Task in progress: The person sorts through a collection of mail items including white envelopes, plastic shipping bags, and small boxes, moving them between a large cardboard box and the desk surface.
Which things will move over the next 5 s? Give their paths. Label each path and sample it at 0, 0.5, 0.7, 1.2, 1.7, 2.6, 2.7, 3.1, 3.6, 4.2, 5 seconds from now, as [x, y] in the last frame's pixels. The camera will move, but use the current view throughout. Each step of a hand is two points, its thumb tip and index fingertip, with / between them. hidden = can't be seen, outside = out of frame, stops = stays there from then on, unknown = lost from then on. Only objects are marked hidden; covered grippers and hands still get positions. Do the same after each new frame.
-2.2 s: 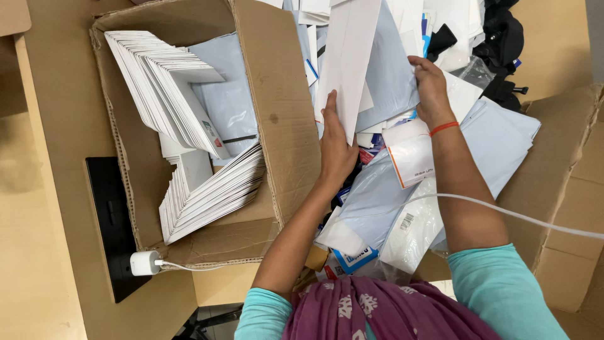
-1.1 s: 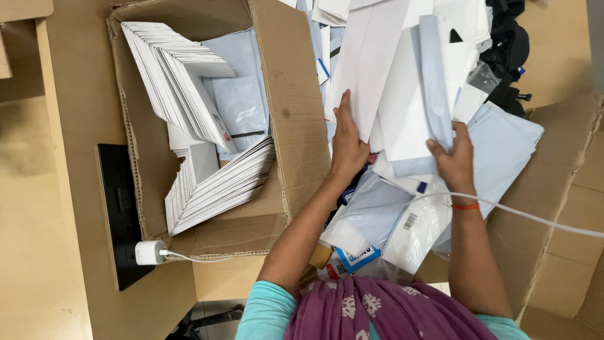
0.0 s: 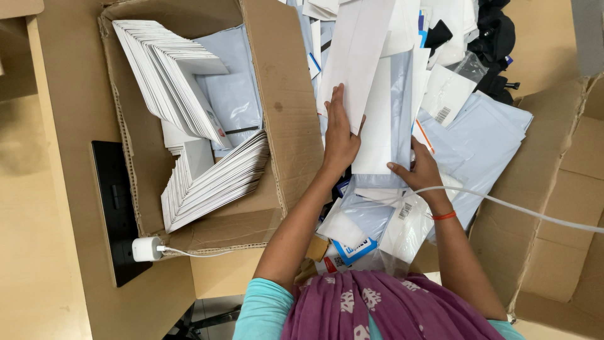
large white envelope with green corner: [357, 57] [399, 107] [406, 111] [473, 109] [452, 96] [338, 115] [343, 114] [357, 110] [359, 114] [402, 110] [216, 66]
blue-grey plastic mailer with black strip: hidden hidden [352, 87] [352, 87] [393, 127] hidden hidden hidden [296, 115] [325, 137] [325, 137]
blue-grey plastic mailer with white panel: [385, 118] [397, 174] [397, 163] [394, 129] stops
left hand: [363, 115]/[340, 84] [373, 155]/[379, 130] [378, 163]/[384, 135] [368, 182]/[370, 150] [405, 197]/[422, 164] [313, 162]/[308, 144] [313, 162]/[308, 144] [325, 165]/[319, 151] [331, 176]/[322, 147] [374, 195]/[373, 149] [221, 92]/[174, 61]
right hand: [386, 164]/[409, 132] [410, 147]/[412, 138] [426, 143]/[421, 133] [486, 134]/[491, 123] [428, 140]/[429, 124] [360, 158]/[367, 130] [369, 150]/[378, 124] [379, 145]/[383, 125] [382, 151]/[387, 122] [384, 143]/[377, 123] [321, 167]/[334, 130]

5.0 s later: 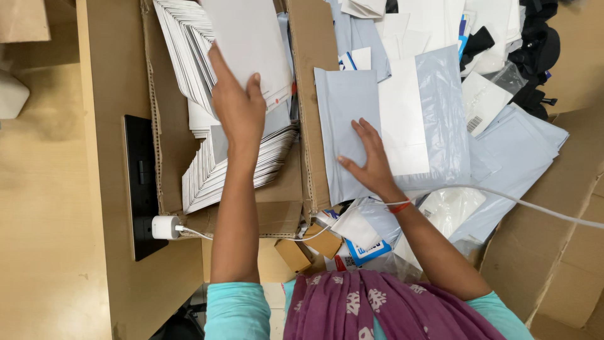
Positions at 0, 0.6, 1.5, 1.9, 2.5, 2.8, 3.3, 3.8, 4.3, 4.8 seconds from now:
large white envelope with green corner: [253, 47] [280, 45] [290, 137] [300, 138] [293, 136] [299, 126] [300, 109] [294, 115] [294, 117] [293, 112]
blue-grey plastic mailer with black strip: [347, 127] [347, 127] [347, 127] [347, 127] [347, 127] [350, 130] [369, 128] [308, 147] [293, 131] [296, 129]
left hand: [254, 74]/[215, 38] [283, 94]/[267, 47] [291, 194]/[278, 156] [308, 191]/[294, 156] [295, 185]/[281, 150] [299, 174]/[292, 135] [311, 145]/[294, 125] [302, 149]/[293, 132] [301, 157]/[292, 127] [300, 161]/[290, 118]
right hand: [340, 159]/[355, 124] [325, 170]/[339, 130] [330, 169]/[342, 129] [336, 171]/[343, 130] [340, 169]/[347, 135] [345, 165]/[350, 154] [381, 151]/[375, 128] [330, 167]/[326, 145] [303, 179]/[300, 165] [434, 123]/[467, 98]

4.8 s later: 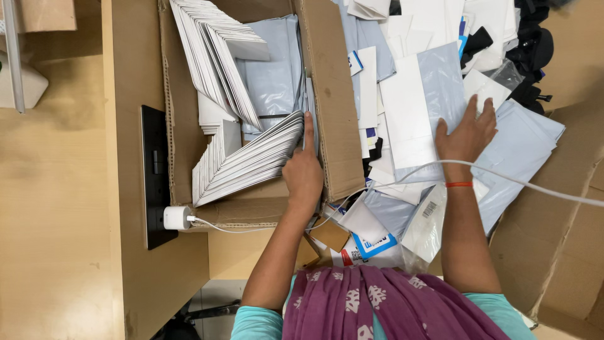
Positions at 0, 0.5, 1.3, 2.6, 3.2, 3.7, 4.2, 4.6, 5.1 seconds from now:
large white envelope with green corner: [306, 109] [307, 109] [308, 118] [306, 126] [309, 125] [307, 118] [312, 116] [306, 126] [306, 126]
blue-grey plastic mailer with white panel: [425, 111] [415, 122] [408, 120] [307, 121] [314, 124] [315, 134] [318, 130] [319, 125] [319, 125]
few long white envelopes: [368, 87] [368, 87] [368, 87] [368, 87] [368, 87] [368, 87] [369, 85] [371, 95] [381, 102]
left hand: [311, 157]/[303, 114] [312, 158]/[300, 113] [319, 147]/[295, 122] [311, 149]/[305, 134] [315, 149]/[305, 132] [323, 153]/[302, 132] [329, 152]/[307, 130] [365, 132]/[353, 105] [362, 112]/[355, 110]
right hand: [442, 123]/[475, 98] [410, 139]/[436, 120] [409, 138]/[421, 128] [316, 148]/[317, 119] [314, 154]/[317, 134] [380, 114]/[388, 99] [364, 109]/[382, 100] [368, 121]/[379, 114] [369, 135]/[378, 128]

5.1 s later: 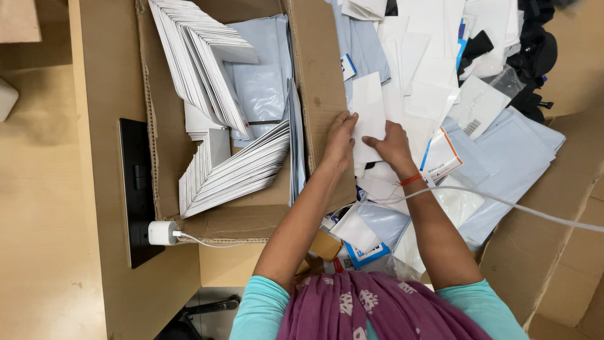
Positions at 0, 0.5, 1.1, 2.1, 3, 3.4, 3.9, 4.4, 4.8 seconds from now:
few long white envelopes: [369, 118] [381, 111] [360, 100] [385, 114] [383, 120] [303, 40] [264, 23] [277, 34] [256, 45]
left hand: [355, 117]/[349, 113] [369, 117]/[368, 105] [348, 107]/[349, 95] [383, 116]/[371, 91] [388, 124]/[355, 87] [271, 23]/outside [253, 5]/outside [272, 33]/outside [246, 18]/outside
right hand: [363, 140]/[372, 132] [414, 129]/[404, 117] [389, 119]/[406, 116] [418, 163]/[405, 147] [410, 148]/[381, 148] [396, 127]/[384, 101] [362, 129]/[364, 107] stops

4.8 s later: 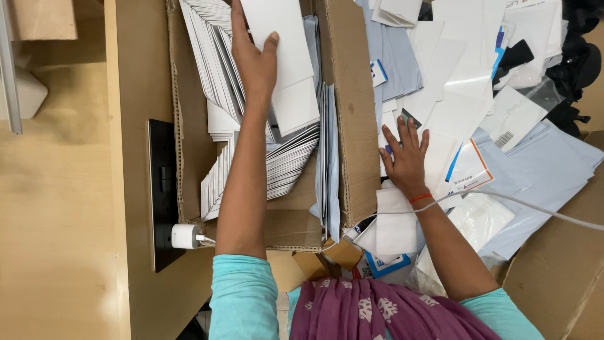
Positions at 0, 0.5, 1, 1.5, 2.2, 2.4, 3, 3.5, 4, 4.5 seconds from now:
few long white envelopes: [285, 61] [312, 134] [320, 149] [318, 151] [327, 151] [323, 154] [321, 159] stops
bunch of long white envelopes: hidden [422, 82] [422, 82] [422, 82] [422, 82] [422, 82] [429, 84] [482, 105] [407, 129] [311, 132]
left hand: [275, 35]/outside [307, 134]/[291, 84] [316, 152]/[306, 106] [314, 153]/[306, 109] [324, 156]/[315, 115] [324, 153]/[314, 114] [413, 165]/[417, 140] [410, 160]/[393, 126] [391, 158]/[369, 114] [308, 163]/[288, 124]
right hand: [382, 148]/[384, 127] [380, 149]/[383, 129] [380, 149]/[382, 130] [380, 151]/[381, 130] [381, 149]/[381, 131] [402, 141]/[410, 120] [406, 106]/[411, 112] [472, 144]/[473, 133] [409, 150]/[413, 122] [336, 161]/[346, 125]

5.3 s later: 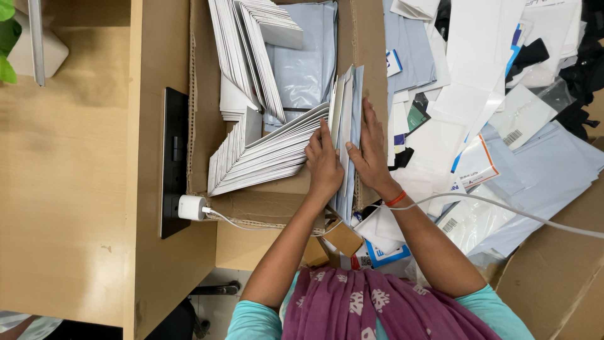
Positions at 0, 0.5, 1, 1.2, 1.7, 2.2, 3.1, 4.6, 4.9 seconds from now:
bunch of long white envelopes: [337, 127] [334, 139] [332, 136] [331, 137] [334, 140] [329, 135] stops
thick stack of white envelopes: [444, 137] [444, 137] [444, 137] [444, 137] [444, 137] [432, 142] [429, 139] [439, 129] [451, 113]
left hand: [337, 153]/[321, 120] [344, 96]/[341, 68] [342, 96]/[337, 74] [338, 93]/[336, 73] [339, 91]/[339, 82] [373, 97]/[371, 66] [415, 132]/[404, 109] [416, 132]/[409, 118] [417, 123]/[412, 108]
right hand: [347, 142]/[357, 108] [345, 144]/[357, 108] [347, 143]/[357, 108] [346, 143]/[358, 108] [346, 142]/[360, 106] [444, 134]/[479, 115] [446, 130]/[437, 136] [456, 135]/[443, 132] [473, 129]/[469, 97]

